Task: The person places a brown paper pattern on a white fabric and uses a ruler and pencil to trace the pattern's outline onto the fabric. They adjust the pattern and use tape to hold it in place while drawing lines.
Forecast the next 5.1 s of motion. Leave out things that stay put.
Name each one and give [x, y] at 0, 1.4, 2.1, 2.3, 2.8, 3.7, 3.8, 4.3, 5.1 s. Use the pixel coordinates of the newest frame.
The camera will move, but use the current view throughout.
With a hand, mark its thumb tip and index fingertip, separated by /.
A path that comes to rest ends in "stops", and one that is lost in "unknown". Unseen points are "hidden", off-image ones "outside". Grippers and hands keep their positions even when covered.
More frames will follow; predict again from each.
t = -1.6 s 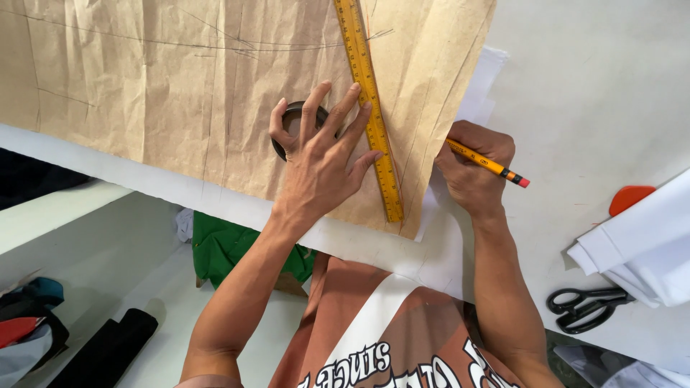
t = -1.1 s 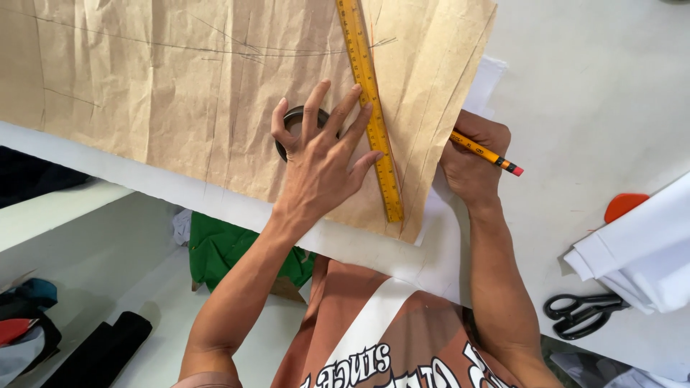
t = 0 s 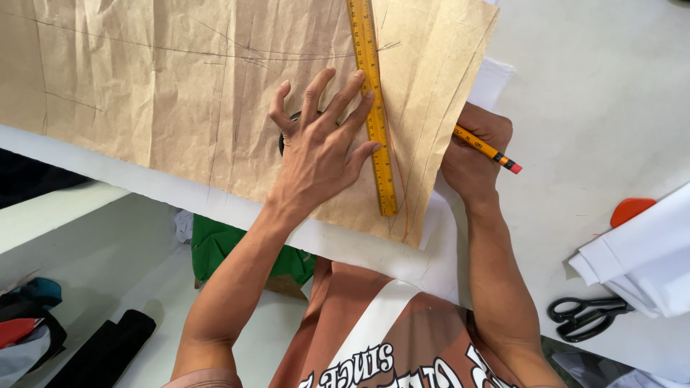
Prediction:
yellow pencil with red eraser: [482, 147] [467, 126] [563, 61] [560, 125] [435, 139] outside outside outside outside
yellow ruler: [372, 97] [372, 97] [372, 97] [372, 97] [364, 87] [328, 69] stops
left hand: [381, 138]/[372, 98] [378, 137]/[373, 98] [383, 135]/[368, 86] [328, 122]/[309, 94] [289, 172]/[273, 157] [395, 138]/[355, 70] [395, 138]/[353, 68] [393, 133]/[352, 66] [388, 134]/[351, 68]
right hand: [444, 128]/[465, 150] [424, 96]/[446, 127] [556, 50]/[572, 11] [528, 125]/[516, 117] [398, 151]/[409, 137] outside outside outside outside

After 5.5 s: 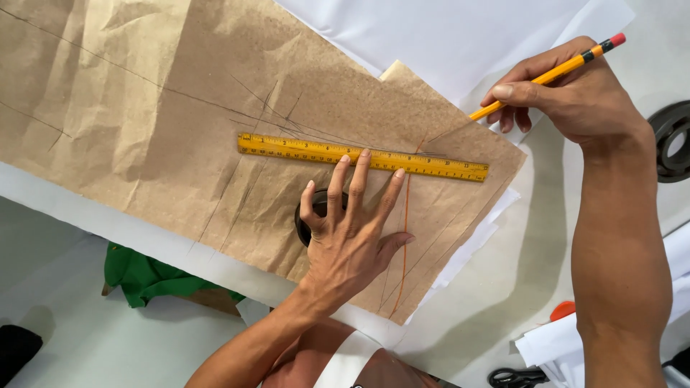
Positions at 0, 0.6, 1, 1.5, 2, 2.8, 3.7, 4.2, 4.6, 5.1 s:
yellow pencil with red eraser: [546, 79] [540, 86] [538, 89] [520, 88] [499, 83] [500, 83] [489, 70] [490, 70] [490, 75] [461, 80]
yellow ruler: [363, 157] [363, 157] [363, 157] [363, 157] [363, 157] [363, 157] [335, 147] [311, 137] [293, 128] [293, 128]
left hand: [413, 232]/[401, 174] [424, 234]/[400, 174] [422, 232]/[400, 171] [417, 227]/[401, 169] [415, 229]/[399, 170] [410, 236]/[398, 171] [401, 243]/[370, 165] [373, 233]/[348, 157] [374, 228]/[347, 156] [369, 224]/[346, 155]
right hand: [490, 91]/[485, 100] [482, 102]/[478, 108] [477, 104]/[474, 109] [453, 104]/[462, 121] [436, 100]/[443, 113] [439, 98]/[446, 111] [433, 84]/[431, 91] [466, 72]/[433, 86] [455, 79]/[438, 90] [418, 80]/[462, 98]

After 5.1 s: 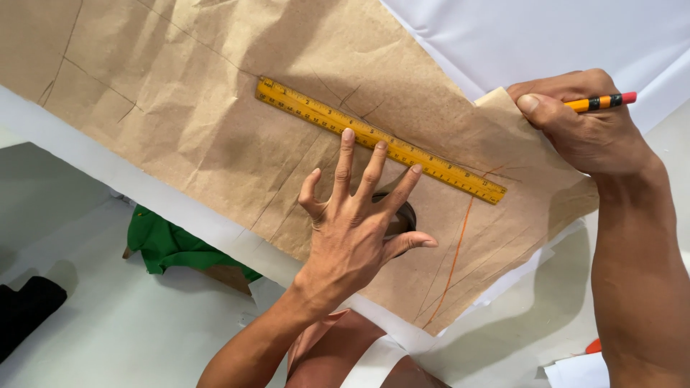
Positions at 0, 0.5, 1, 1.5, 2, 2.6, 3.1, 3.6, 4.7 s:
yellow pencil with red eraser: [571, 106] [552, 100] [543, 86] [546, 83] [543, 85] [533, 84] [520, 61] hidden [492, 153]
left hand: [441, 242]/[422, 166] [438, 241]/[419, 167] [416, 246]/[395, 155] [401, 227]/[386, 149] [397, 221]/[385, 147] [393, 218]/[385, 148] [391, 217]/[381, 147] [398, 223]/[382, 157] [376, 240]/[367, 160]
right hand: [520, 99]/[567, 124] [502, 95]/[476, 103] [506, 94]/[476, 97] [506, 87]/[477, 89] [502, 89]/[476, 93] [482, 86]/[464, 87] [475, 58]/[453, 68] unknown

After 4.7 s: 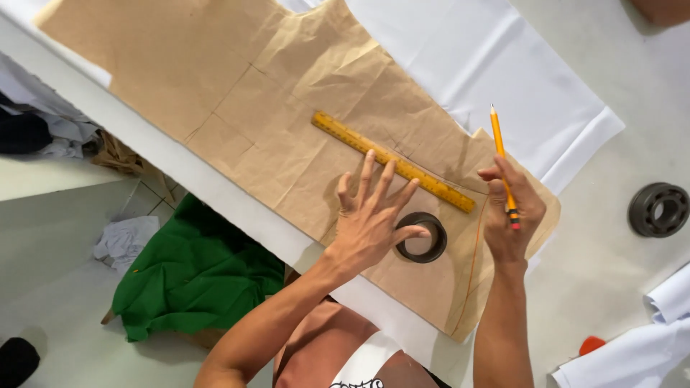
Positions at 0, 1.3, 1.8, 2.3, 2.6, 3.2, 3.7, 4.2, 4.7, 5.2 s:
yellow pencil with red eraser: [503, 167] [325, 130] [311, 114] [307, 118] [309, 119] [310, 119] [309, 117] [310, 121] [310, 120] [352, 118]
large black ring weight: hidden hidden hidden hidden [181, 47] [164, 28] [205, 100] [278, 187] [275, 182] [272, 176]
right hand: [500, 179]/[496, 159] [317, 155]/[310, 138] [297, 152]/[297, 128] [299, 148]/[295, 128] [302, 148]/[296, 129] [302, 148]/[297, 129] [300, 147]/[297, 128] [300, 154]/[296, 130] [299, 152]/[296, 130] [336, 148]/[336, 122]

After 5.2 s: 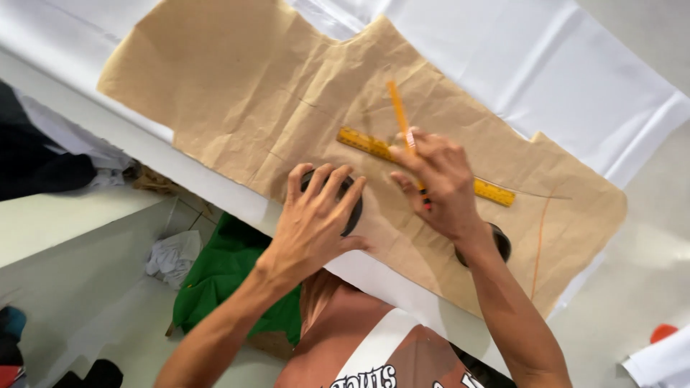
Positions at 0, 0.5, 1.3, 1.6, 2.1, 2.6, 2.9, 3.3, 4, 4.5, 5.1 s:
yellow pencil with red eraser: [409, 143] [601, 148] [589, 131] [591, 135] [612, 131] [618, 136] [596, 113] [570, 113] [567, 129] [560, 133] [548, 130]
left hand: [371, 255]/[365, 183] [484, 243]/[464, 175] [474, 230]/[454, 181] [473, 229]/[453, 181] [472, 225]/[454, 180] [470, 226]/[454, 181] [470, 225]/[453, 181] stops
right hand: [394, 173]/[393, 150] [613, 152]/[610, 145] [601, 137]/[590, 124] [600, 135]/[587, 127] [620, 125]/[609, 126] [622, 130]/[609, 129] [583, 104]/[573, 115] [546, 119]/[532, 129] [542, 137]/[528, 138] [533, 142]/[526, 139] [521, 138]/[514, 138]

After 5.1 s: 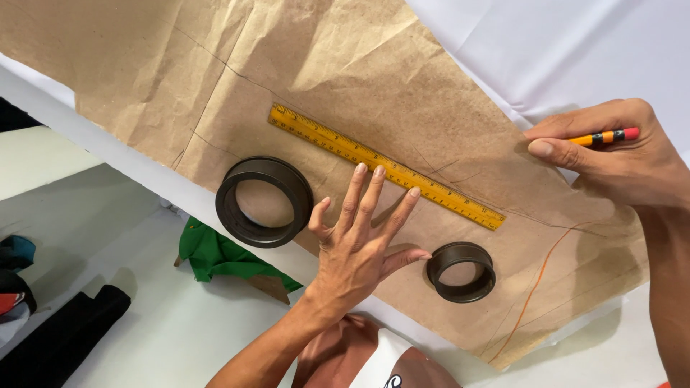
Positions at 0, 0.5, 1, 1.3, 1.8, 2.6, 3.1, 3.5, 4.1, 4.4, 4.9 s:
yellow pencil with red eraser: [578, 141] [545, 141] [556, 111] [558, 117] [564, 130] [532, 116] [518, 98] [524, 95] [527, 98] [501, 87] [489, 68]
left hand: [435, 253]/[419, 190] [433, 252]/[416, 190] [407, 251]/[387, 182] [402, 247]/[383, 176] [402, 246]/[384, 174] [400, 245]/[384, 176] [384, 241]/[360, 167] [357, 226]/[337, 152] [348, 223]/[338, 152] [346, 218]/[337, 151] [329, 213]/[310, 140]
right hand: [533, 146]/[525, 143] [514, 147]/[495, 134] [539, 116]/[506, 107] [536, 124]/[509, 111] [535, 132]/[516, 122] [499, 121]/[476, 121] [476, 103]/[450, 104] [483, 104]/[461, 109] [484, 109]/[458, 102] [448, 91]/[474, 115] [439, 78]/[471, 101]

